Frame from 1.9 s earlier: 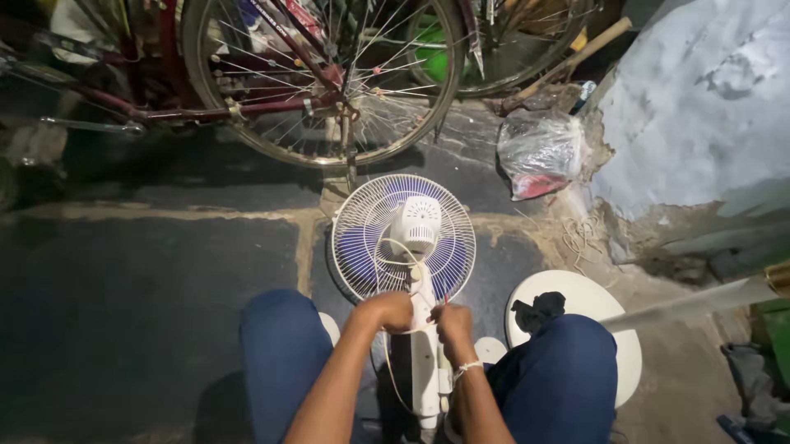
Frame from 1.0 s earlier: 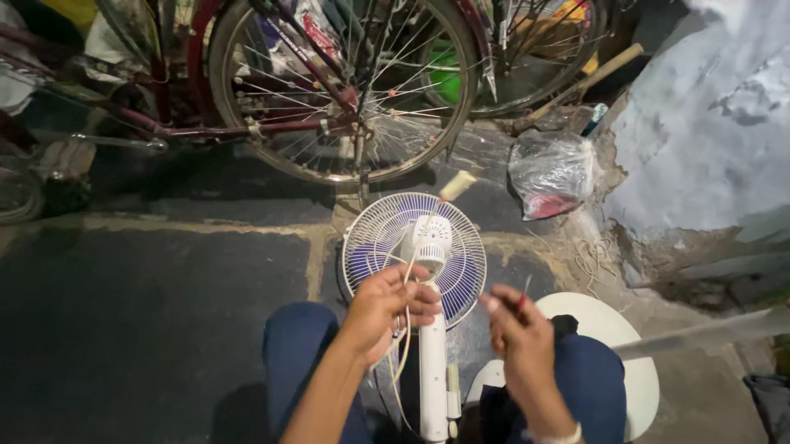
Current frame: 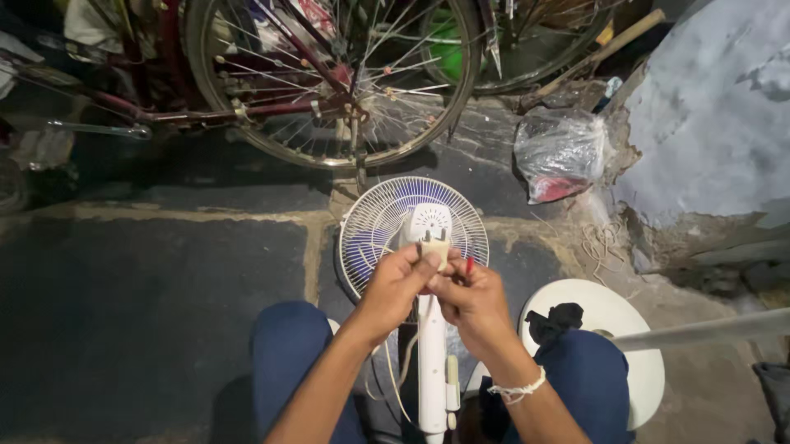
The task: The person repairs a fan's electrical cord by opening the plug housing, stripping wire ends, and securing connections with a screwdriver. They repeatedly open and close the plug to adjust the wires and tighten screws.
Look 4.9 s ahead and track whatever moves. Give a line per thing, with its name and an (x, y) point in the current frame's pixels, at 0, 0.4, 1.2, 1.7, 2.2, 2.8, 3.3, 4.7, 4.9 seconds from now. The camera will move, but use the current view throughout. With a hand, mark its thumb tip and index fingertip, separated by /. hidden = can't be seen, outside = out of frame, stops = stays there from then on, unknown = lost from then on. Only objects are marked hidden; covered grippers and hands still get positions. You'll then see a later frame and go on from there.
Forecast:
cream two-pin plug with white cord: (433, 253) (358, 234) (373, 236) (379, 238) (381, 239) (395, 242) (442, 262) (363, 222) (366, 222)
red and green screwdriver: (468, 270) (481, 263) (426, 273) (416, 273) (418, 274) (453, 255) (475, 249) (444, 238) (441, 241)
left hand: (435, 257)/(452, 254) (357, 234)/(371, 237) (376, 243)/(381, 229) (380, 246)/(385, 235) (383, 246)/(384, 236) (395, 252)/(397, 230) (427, 283)/(438, 261) (373, 227)/(368, 207) (371, 231)/(371, 210)
right hand: (433, 278)/(433, 276) (470, 265)/(465, 238) (427, 288)/(418, 275) (424, 290)/(418, 275) (436, 281)/(421, 280) (447, 275)/(442, 264) (455, 264)/(453, 255) (458, 250)/(450, 237) (453, 254)/(449, 241)

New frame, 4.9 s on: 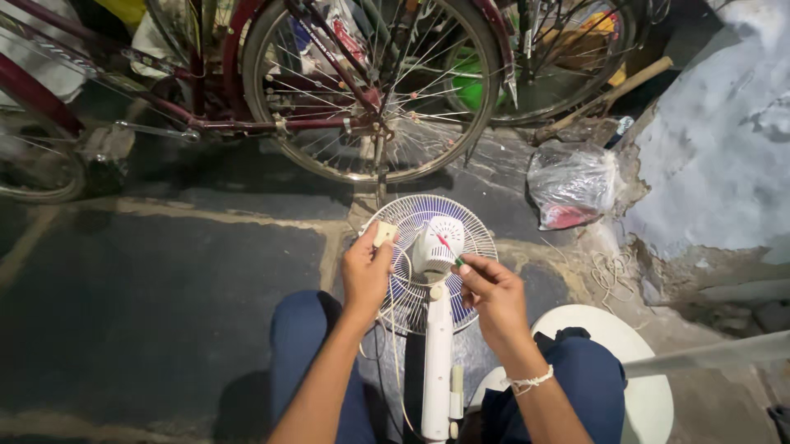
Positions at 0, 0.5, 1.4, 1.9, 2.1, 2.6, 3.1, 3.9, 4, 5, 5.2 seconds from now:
cream two-pin plug with white cord: (385, 234) (390, 232) (402, 239) (409, 243) (408, 243) (405, 237) (403, 240) (407, 242) (408, 243) stops
red and green screwdriver: (454, 257) (448, 265) (440, 271) (448, 268) (447, 264) (448, 259) (448, 259) (451, 262) stops
left hand: (390, 242)/(391, 224) (395, 242)/(395, 224) (405, 247)/(402, 235) (414, 252)/(408, 242) (414, 251)/(408, 240) (410, 247)/(405, 237) (410, 246)/(405, 235) (411, 250)/(411, 242) (411, 251)/(410, 242) (418, 257)/(413, 248) (416, 256)/(413, 249)
right hand: (465, 268)/(462, 257) (457, 277)/(454, 266) (456, 282)/(449, 270) (458, 279)/(456, 268) (459, 273)/(452, 269) (458, 267)/(456, 258) (455, 264)/(454, 259) (457, 263)/(457, 258) (455, 264)/(457, 258) (459, 271)/(461, 263) (454, 271)/(458, 260)

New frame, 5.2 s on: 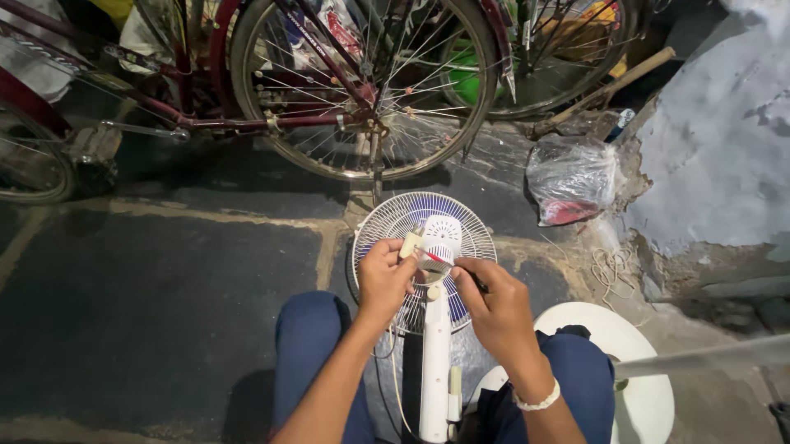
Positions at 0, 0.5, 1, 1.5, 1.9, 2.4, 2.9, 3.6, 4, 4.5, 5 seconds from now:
cream two-pin plug with white cord: (411, 245) (413, 244) (413, 246) (412, 249) (411, 250) (416, 248) stops
red and green screwdriver: (451, 265) (453, 266) (451, 266) (450, 269) (452, 267) (461, 270) stops
right hand: (455, 271)/(459, 259) (458, 271)/(461, 260) (455, 273)/(459, 262) (453, 273)/(455, 265) (457, 282)/(456, 264) (457, 274)/(464, 262) (476, 265)/(489, 253) (474, 265)/(481, 254) (471, 270)/(482, 257) (473, 265)/(481, 256) (469, 267)/(475, 261)

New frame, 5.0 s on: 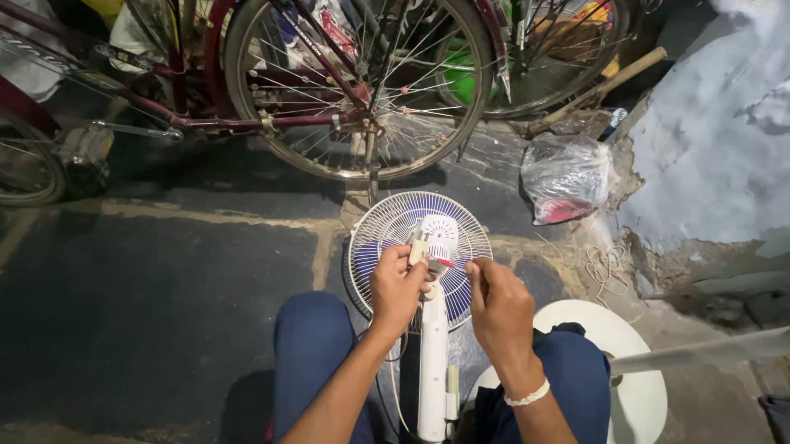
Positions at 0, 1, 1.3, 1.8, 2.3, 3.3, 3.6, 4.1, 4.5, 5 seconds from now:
left hand: (424, 261)/(417, 250) (430, 260)/(425, 253) (429, 260)/(424, 252) (427, 260)/(423, 252) (425, 259)/(424, 251) (428, 264)/(425, 254) (427, 264)/(423, 254) (430, 264)/(425, 256) stops
right hand: (466, 265)/(473, 259) (466, 275)/(471, 259) (466, 273)/(471, 260) (472, 275)/(472, 261) (477, 273)/(477, 259) (465, 274)/(471, 267) (469, 273)/(478, 260) (470, 272)/(475, 260) (468, 274)/(476, 263) (470, 281)/(475, 266)

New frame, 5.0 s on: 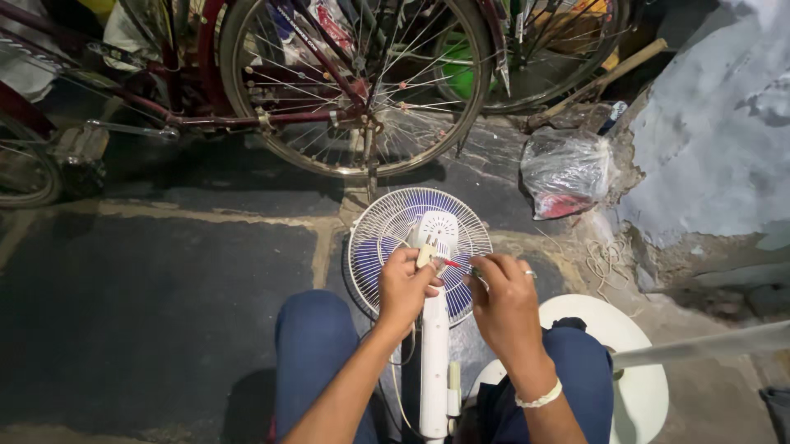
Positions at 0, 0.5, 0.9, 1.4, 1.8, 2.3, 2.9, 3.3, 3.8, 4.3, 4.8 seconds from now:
cream two-pin plug with white cord: (426, 254) (427, 255) (424, 253) (418, 252) (415, 258) (421, 269) (419, 270) (420, 270) (423, 269) (433, 269) (436, 269)
red and green screwdriver: (469, 269) (469, 271) (490, 249) (451, 275) (435, 284) (437, 287) (444, 288) (442, 289) (444, 289) (451, 285) (452, 281)
left hand: (435, 263)/(428, 255) (436, 264)/(428, 255) (430, 262)/(428, 252) (427, 258)/(428, 250) (423, 264)/(421, 257) (410, 262)/(424, 258) (395, 254)/(423, 254) (401, 250)/(422, 249) (408, 252)/(421, 246) (422, 262)/(433, 249) (427, 261)/(438, 249)
right hand: (469, 276)/(473, 261) (472, 271)/(476, 265) (493, 261)/(489, 250) (423, 289)/(433, 277) (425, 290)/(430, 283) (429, 296)/(431, 293) (432, 298)/(432, 298) (432, 301)/(433, 297) (434, 295)/(436, 297) (435, 286)/(440, 275) (435, 285)/(438, 272)

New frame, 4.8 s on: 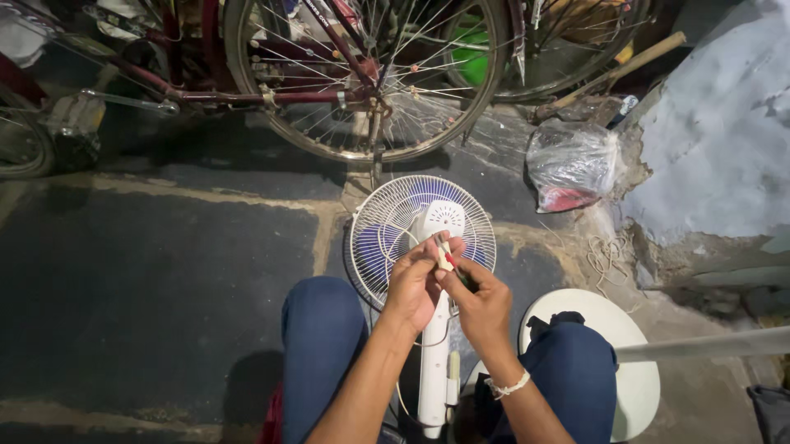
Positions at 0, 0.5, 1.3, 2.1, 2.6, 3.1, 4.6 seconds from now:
cream two-pin plug with white cord: (443, 257) (443, 260) (445, 257) (498, 253) (495, 257) (497, 263) (532, 256)
red and green screwdriver: (459, 270) (459, 274) (447, 268) (513, 268) (512, 263) (517, 261) (567, 253)
left hand: (434, 248)/(446, 236) (431, 243)/(444, 238) (433, 237)/(448, 234) (491, 239)/(505, 238) (492, 247)/(505, 240) (485, 241)/(496, 246) (459, 235)/(474, 242)
right hand: (442, 273)/(445, 260) (440, 275)/(447, 263) (440, 274)/(448, 238) (496, 269)/(509, 238) (503, 267)/(509, 242) (505, 266)/(509, 248) (544, 255)/(544, 245)

